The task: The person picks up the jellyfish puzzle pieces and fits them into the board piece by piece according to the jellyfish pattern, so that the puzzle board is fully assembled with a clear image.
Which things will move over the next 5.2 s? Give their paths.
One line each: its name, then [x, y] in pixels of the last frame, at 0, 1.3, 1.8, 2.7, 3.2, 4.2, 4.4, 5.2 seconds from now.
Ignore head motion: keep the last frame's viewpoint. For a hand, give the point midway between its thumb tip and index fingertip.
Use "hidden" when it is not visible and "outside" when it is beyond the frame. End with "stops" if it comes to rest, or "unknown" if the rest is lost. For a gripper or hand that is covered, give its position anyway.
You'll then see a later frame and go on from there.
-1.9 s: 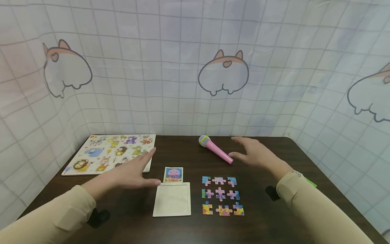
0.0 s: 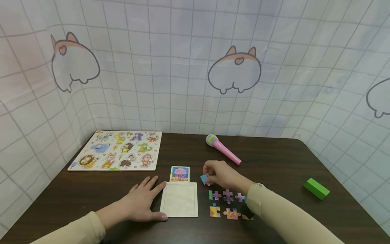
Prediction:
blue corner puzzle piece with pink patch: [205, 179] [170, 190] stops
right hand: [205, 176] [173, 187] [174, 189] [174, 190] [175, 191] [225, 172] [225, 176] [224, 180]

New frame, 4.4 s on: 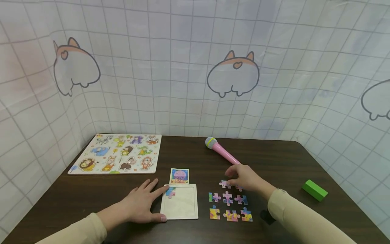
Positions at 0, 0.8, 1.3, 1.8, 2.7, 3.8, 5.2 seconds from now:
pink jellyfish head puzzle piece: [225, 184] [225, 184] [221, 181] [207, 178] [178, 190] stops
right hand: [224, 178] [223, 182] [219, 178] [208, 175] [181, 187] [183, 190] [233, 174]

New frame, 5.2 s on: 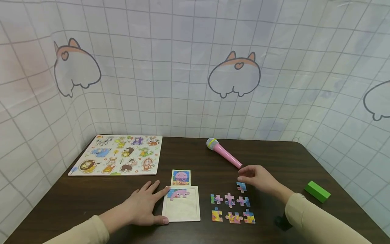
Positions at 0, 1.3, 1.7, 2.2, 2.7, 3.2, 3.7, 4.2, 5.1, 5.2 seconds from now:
blue corner puzzle piece with pink edge: [241, 186] [241, 183] [230, 178] [204, 186] [193, 194] stops
right hand: [235, 175] [238, 180] [227, 175] [204, 181] [193, 187] [192, 188] [192, 189] [192, 189] [206, 182] [210, 181]

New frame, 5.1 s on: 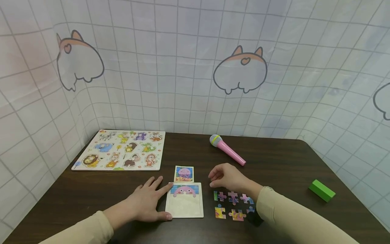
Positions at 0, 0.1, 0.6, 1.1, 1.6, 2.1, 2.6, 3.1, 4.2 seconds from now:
green, blue and pink puzzle piece: [219, 196] [219, 196] [219, 196] [219, 196] [218, 194] [214, 192] [198, 192] [177, 198] [175, 199]
right hand: [209, 179] [214, 178] [220, 183] [218, 192] [218, 192] [213, 187] [198, 186] [179, 193] [179, 195]

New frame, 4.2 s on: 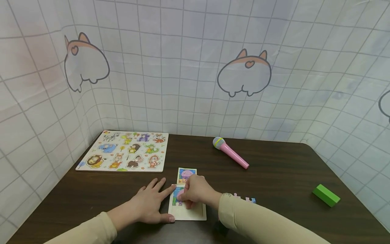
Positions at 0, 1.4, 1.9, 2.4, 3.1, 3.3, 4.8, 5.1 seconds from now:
pink tentacle puzzle piece: [237, 204] [237, 204] [237, 204] [236, 200] [229, 197] [226, 195] [187, 201] [188, 200]
right hand: [182, 197] [189, 199] [208, 185] [232, 195] [226, 194] [223, 190] [188, 195] [188, 196]

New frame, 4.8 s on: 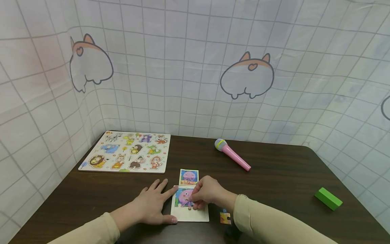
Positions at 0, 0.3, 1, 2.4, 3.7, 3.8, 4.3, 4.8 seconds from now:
pink and blue tentacle puzzle piece: hidden hidden hidden [253, 205] [252, 202] [250, 200] [225, 191] [203, 200]
right hand: [190, 196] [190, 198] [190, 197] [225, 186] [251, 198] [249, 197] [225, 186] [204, 193]

